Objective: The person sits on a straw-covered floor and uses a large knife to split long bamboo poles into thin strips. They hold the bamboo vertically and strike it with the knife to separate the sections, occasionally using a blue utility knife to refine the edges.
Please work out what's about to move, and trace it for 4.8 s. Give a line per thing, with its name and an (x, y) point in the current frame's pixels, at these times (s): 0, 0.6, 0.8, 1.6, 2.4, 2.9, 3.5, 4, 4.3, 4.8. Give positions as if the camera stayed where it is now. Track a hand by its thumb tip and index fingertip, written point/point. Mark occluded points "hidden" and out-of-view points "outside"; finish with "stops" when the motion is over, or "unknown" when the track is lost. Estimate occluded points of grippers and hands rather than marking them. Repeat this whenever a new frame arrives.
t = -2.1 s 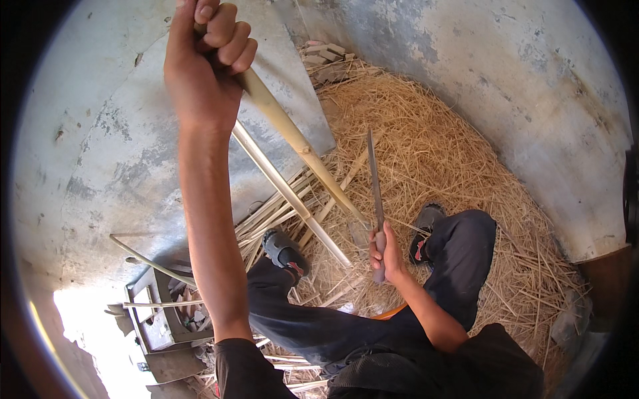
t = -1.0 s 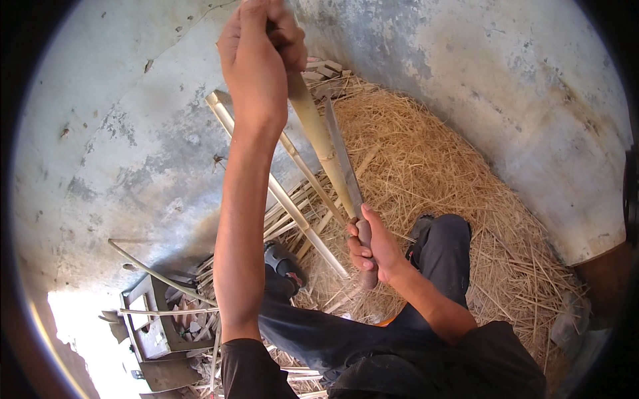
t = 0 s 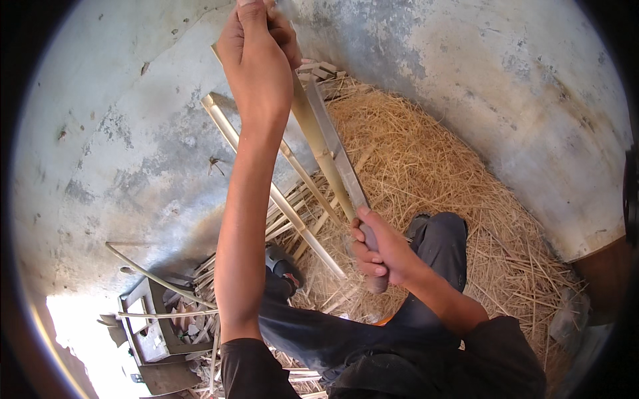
large knife: (351, 182) (350, 171) (353, 159) (386, 150) (356, 149) (343, 168) (360, 231) (373, 237) (354, 252) (358, 222)
narrow greenish bamboo strip: (316, 140) (325, 139) (330, 138) (309, 141) (315, 141) (314, 143) (287, 149) (298, 291) (292, 315) (304, 314)
left hand: outside/(281, 19) outside/(291, 17) outside/(303, 17) (238, 0)/(253, 31) outside/(269, 23) outside/(258, 25) (193, 37)/(211, 41) (147, 387)/(163, 393) outside/(190, 398) outside
right hand: (365, 206)/(361, 235) (359, 199)/(356, 230) (356, 180)/(360, 215) (352, 221)/(357, 229) (341, 215)/(348, 210) (334, 228)/(342, 224) (358, 259)/(361, 263) (365, 266)/(370, 275) (350, 273)/(357, 284) (338, 257)/(352, 261)

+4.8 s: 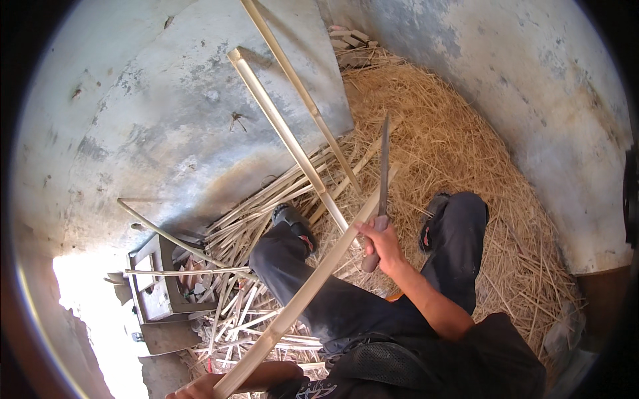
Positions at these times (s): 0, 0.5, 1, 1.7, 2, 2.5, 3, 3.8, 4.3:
large knife: (383, 190) (450, 100) (454, 76) (326, 217) (323, 218) (332, 201) (332, 205) (456, 45) (480, 62)
narrow greenish bamboo strip: (318, 279) (361, 195) (388, 167) (403, 127) (401, 124) (399, 123) (401, 137) (375, 156) (384, 178)
left hand: outside/(196, 394) (254, 342)/(243, 320) (317, 295)/(316, 289) (362, 250)/(360, 255) (355, 255)/(352, 259) (354, 260)/(350, 264) (336, 265)/(331, 268) (275, 305)/(270, 304) (268, 325)/(263, 316)
right hand: (359, 223)/(372, 229) (413, 133)/(430, 139) (422, 123)/(437, 130) (402, 227)/(403, 213) (396, 221)/(399, 208) (405, 205)/(404, 189) (410, 197)/(403, 180) (469, 94)/(471, 87) (458, 96)/(452, 102)

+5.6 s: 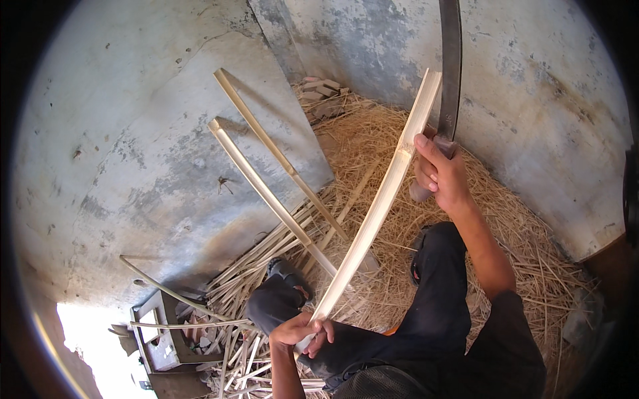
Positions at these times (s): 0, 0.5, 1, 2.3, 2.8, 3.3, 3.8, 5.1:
large knife: (450, 90) (437, 89) (464, 89) (421, 174) (374, 232) (356, 234) (351, 227) (362, 267)
narrow greenish bamboo strip: (381, 204) (367, 208) (376, 211) (225, 266) (282, 183) (305, 174) (295, 179) (266, 206)
left hand: (318, 321)/(330, 338) (302, 321)/(316, 331) (299, 320)/(311, 318) (140, 295)/(131, 285) (312, 207)/(304, 198) (314, 159)/(309, 151) (276, 120)/(289, 126) (234, 167)/(245, 181)
right hand: (419, 138)/(412, 143) (409, 140)/(392, 143) (427, 128)/(438, 148) (428, 183)/(418, 207) (393, 255)/(382, 278) (374, 261)/(364, 282) (369, 255)/(360, 280) (369, 273)/(368, 293)

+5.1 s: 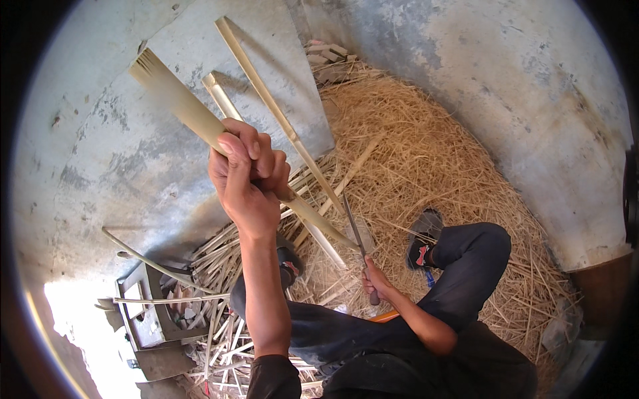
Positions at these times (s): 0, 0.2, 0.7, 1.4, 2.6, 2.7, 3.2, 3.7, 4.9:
large knife: (360, 247) (356, 239) (359, 252) (377, 268) (376, 264) (385, 261) (376, 259) stops
narrow greenish bamboo strip: (275, 188) (276, 186) (243, 198) (195, 294) (226, 196) hidden hidden hidden hidden
wide pale split bamboo piece: (312, 227) (312, 227) (312, 227) (312, 227) (312, 227) (312, 227) (312, 227) (312, 227) (259, 204)
left hand: (234, 133)/(247, 152) (231, 127)/(251, 147) (183, 152)/(206, 164) (91, 326)/(98, 317) (190, 234)/(179, 231) (223, 226)/(221, 226) (314, 169)/(295, 150) (268, 109)/(250, 99) (274, 167)/(286, 161)
right hand: (367, 254)/(364, 275) (365, 255)/(363, 275) (356, 276)/(362, 281) (367, 274)/(371, 277) (368, 273)/(371, 276) (372, 276)/(375, 278) (367, 283)/(377, 278) (364, 286)/(375, 278) (367, 278)/(369, 278)

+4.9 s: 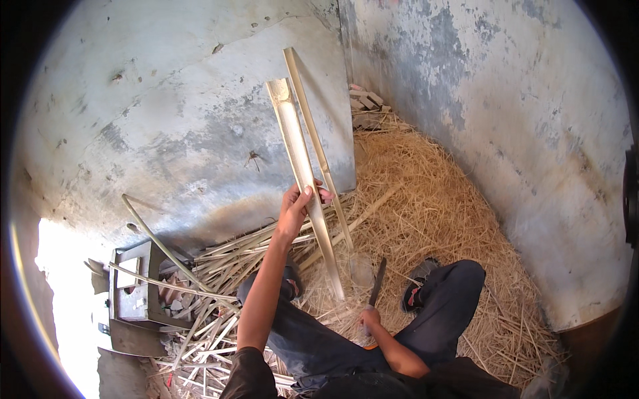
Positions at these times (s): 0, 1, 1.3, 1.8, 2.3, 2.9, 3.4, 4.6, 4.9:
large knife: (374, 296) (384, 284) (388, 277) (384, 280) (469, 164) (556, 115) (535, 173) (364, 295) (359, 301)
wide pale split bamboo piece: (310, 198) (334, 195) (342, 192) (348, 189) (386, 204) (456, 173) (389, 199) (223, 284) (219, 285)
left hand: (311, 185)/(321, 184) (344, 219)/(347, 212) (349, 220)/(349, 207) (353, 217)/(351, 208) (380, 232)/(385, 221) (374, 314)/(381, 308) (283, 226)/(289, 198) (224, 261)/(238, 264) (213, 263)/(226, 265)
right hand: (362, 313)/(364, 313) (372, 297)/(371, 298) (373, 288)/(371, 285) (384, 306)/(380, 301) (414, 220)/(413, 205) (520, 120)/(517, 137) (523, 157)/(520, 176) (356, 311)/(357, 314) (354, 315)/(356, 317)

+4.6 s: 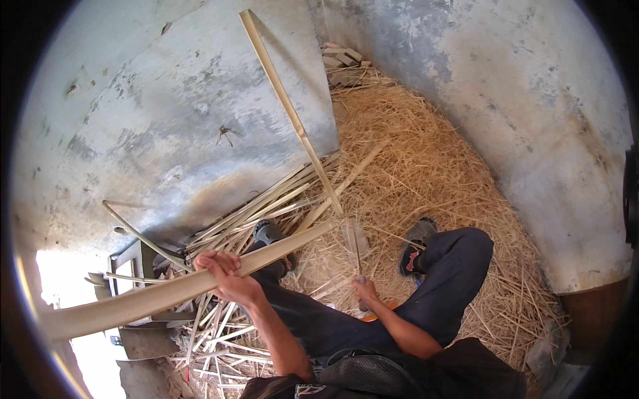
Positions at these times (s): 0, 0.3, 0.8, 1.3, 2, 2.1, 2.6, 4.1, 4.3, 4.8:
large knife: (357, 261) (353, 268) (381, 260) (363, 261) (357, 254) (358, 250) (359, 245) (357, 256) (361, 253) (359, 240)
wide pale split bamboo piece: (205, 280) (201, 282) (215, 267) (234, 236) (250, 244) (249, 245) (249, 236) (248, 226) (247, 223) (243, 213)
left hand: (200, 257)/(214, 257) (189, 261)/(202, 260) (213, 246)/(230, 246) (258, 222)/(267, 226) (291, 229)/(299, 236) (295, 229)/(301, 235) (296, 224)/(302, 231) (279, 214)/(291, 227) (277, 212)/(289, 226) (274, 205)/(286, 219)
right hand: (352, 280)/(353, 283) (349, 283)/(352, 285) (371, 276)/(374, 279) (358, 280)/(358, 285) (354, 282)/(356, 282) (354, 280)/(357, 280) (354, 278)/(356, 279) (353, 280)/(354, 283) (355, 272)/(356, 275) (357, 272)/(357, 274)

